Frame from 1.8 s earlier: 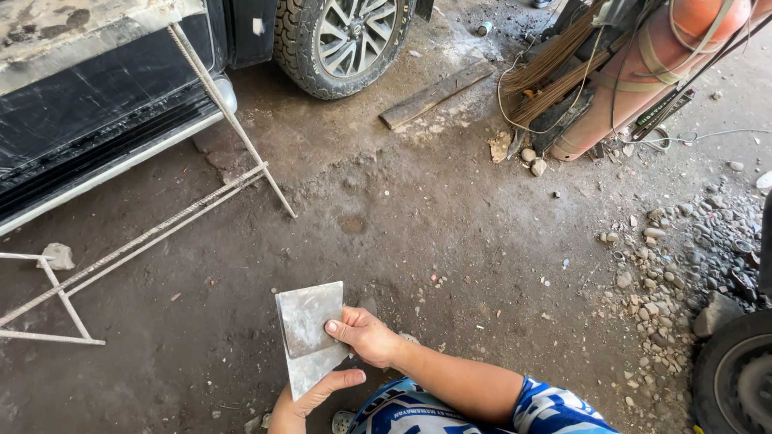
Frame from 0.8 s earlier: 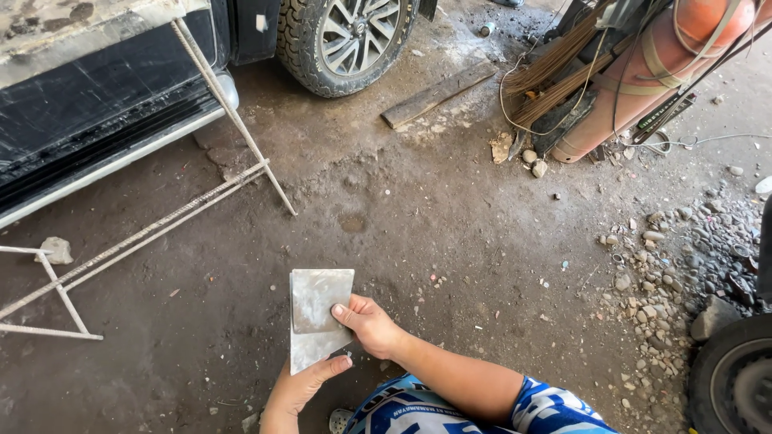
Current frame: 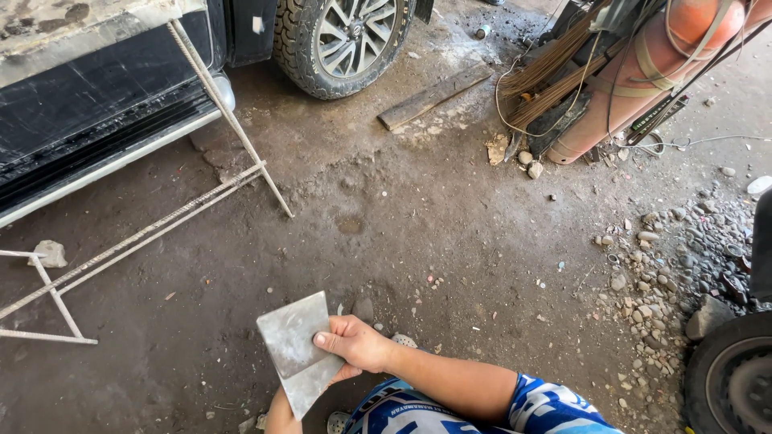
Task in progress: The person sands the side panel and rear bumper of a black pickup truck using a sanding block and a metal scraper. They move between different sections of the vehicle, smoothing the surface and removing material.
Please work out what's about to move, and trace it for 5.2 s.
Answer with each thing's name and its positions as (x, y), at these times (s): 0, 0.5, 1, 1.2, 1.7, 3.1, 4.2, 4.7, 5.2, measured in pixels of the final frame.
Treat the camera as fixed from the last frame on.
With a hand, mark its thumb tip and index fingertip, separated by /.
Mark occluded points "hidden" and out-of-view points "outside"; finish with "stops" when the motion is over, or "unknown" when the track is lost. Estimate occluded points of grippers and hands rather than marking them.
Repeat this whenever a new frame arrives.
stained metal scraper: (296, 333) (304, 325) (319, 301) (313, 318) (313, 315) (311, 305) (292, 343) (354, 236) (318, 264)
plain gray metal scraper: (309, 381) (311, 374) (312, 347) (311, 365) (308, 362) (308, 352) (307, 393) (330, 277) (295, 310)
left hand: (332, 353)/(337, 334) (357, 372)/(350, 342) (354, 367)/(343, 344) (357, 371)/(349, 342) (352, 375)/(342, 345) (349, 376)/(340, 349) (354, 385)/(348, 355) (359, 369)/(305, 298) (349, 315)/(332, 298)
right hand: (321, 332)/(316, 341) (326, 327)/(318, 333) (332, 313)/(321, 316) (330, 323)/(318, 326) (328, 323)/(315, 324) (325, 320)/(315, 325) (320, 342)/(308, 345) (366, 255)/(353, 249) (336, 283)/(325, 283)

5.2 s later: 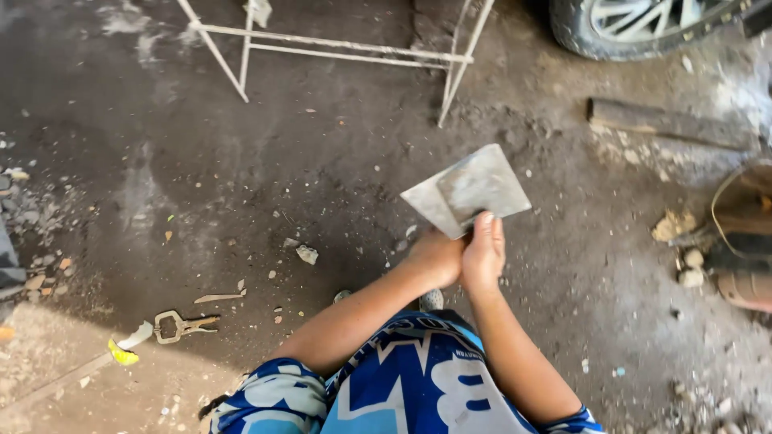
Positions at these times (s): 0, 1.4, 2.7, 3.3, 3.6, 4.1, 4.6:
stained metal scraper: (485, 187) (410, 211) (395, 220) (361, 243) (346, 250) (338, 254) (333, 255)
plain gray metal scraper: (434, 205) (426, 226) (448, 205) (381, 204) (368, 205) (381, 188) (361, 243)
left hand: (478, 248)/(469, 222) (396, 173)/(420, 174) (391, 204)/(395, 197) (344, 215)/(350, 201) (324, 223)/(333, 207) (330, 260)/(338, 254) (296, 242)/(301, 232)
right hand: (487, 214)/(474, 206) (428, 234)/(450, 199) (451, 221)/(446, 200) (375, 224)/(373, 218) (364, 227)/(365, 220) (384, 190)/(401, 162) (368, 229)/(366, 216)

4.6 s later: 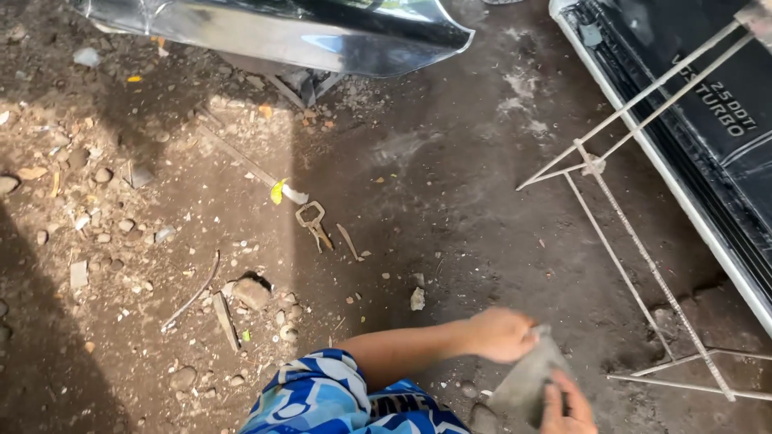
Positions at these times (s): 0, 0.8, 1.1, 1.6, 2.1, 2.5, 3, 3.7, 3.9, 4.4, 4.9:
stained metal scraper: (536, 378) (532, 371) (519, 390) (512, 378) (530, 380) (523, 382) (507, 373) (518, 378) (576, 363) (606, 379) (566, 376)
plain gray metal scraper: (531, 386) (486, 395) (485, 415) (488, 422) (497, 414) hidden hidden (491, 411) (520, 365) (570, 364) (526, 390)
left hand: (536, 340)/(536, 336) (534, 349)/(531, 348) (544, 370)/(559, 355) (513, 347)/(513, 345) (501, 322)/(502, 318) (483, 314)/(475, 312) (493, 333)/(494, 328) (515, 342)/(509, 338) (504, 333)/(497, 328) outside (526, 352)/(544, 309)
right hand: (552, 388)/(561, 379) (525, 388)/(516, 383) (502, 387)/(502, 387) (525, 393)/(514, 409) (537, 398)/(523, 412) (525, 400)/(515, 402) (506, 391)/(503, 392) (535, 398)/(520, 393) (583, 391)/(569, 368) (594, 390)/(583, 378) (557, 398)/(544, 405)

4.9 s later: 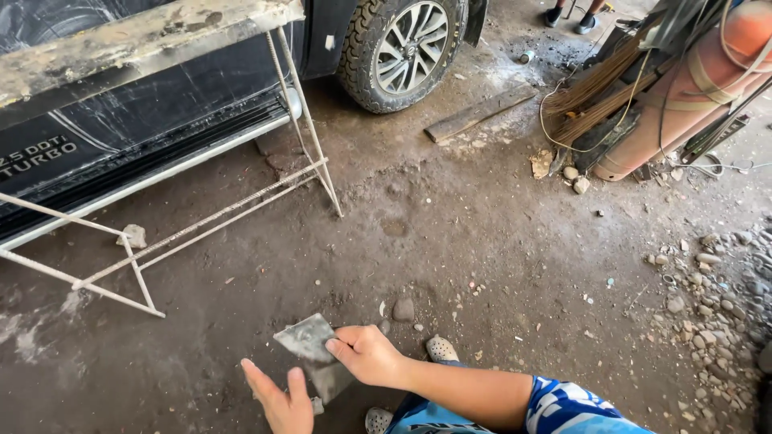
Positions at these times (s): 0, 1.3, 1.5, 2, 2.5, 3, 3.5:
stained metal scraper: (309, 341) (349, 398) (319, 379) (432, 314) (518, 237) (513, 149) (517, 75)
plain gray metal scraper: (329, 379) (345, 308) (383, 369) (469, 325) (545, 258) (530, 163) (529, 95)
left hand: (301, 368)/(253, 358) (337, 393)/(341, 373) (314, 375)/(316, 359) (393, 309)/(399, 307) (500, 218)/(500, 220) (586, 55)/(582, 59) outside
right hand: (329, 348)/(340, 354) (346, 308)/(351, 264) (377, 365)/(360, 339) (448, 305)/(446, 308) (532, 238)/(528, 243) (525, 148)/(539, 158) (527, 75)/(533, 84)

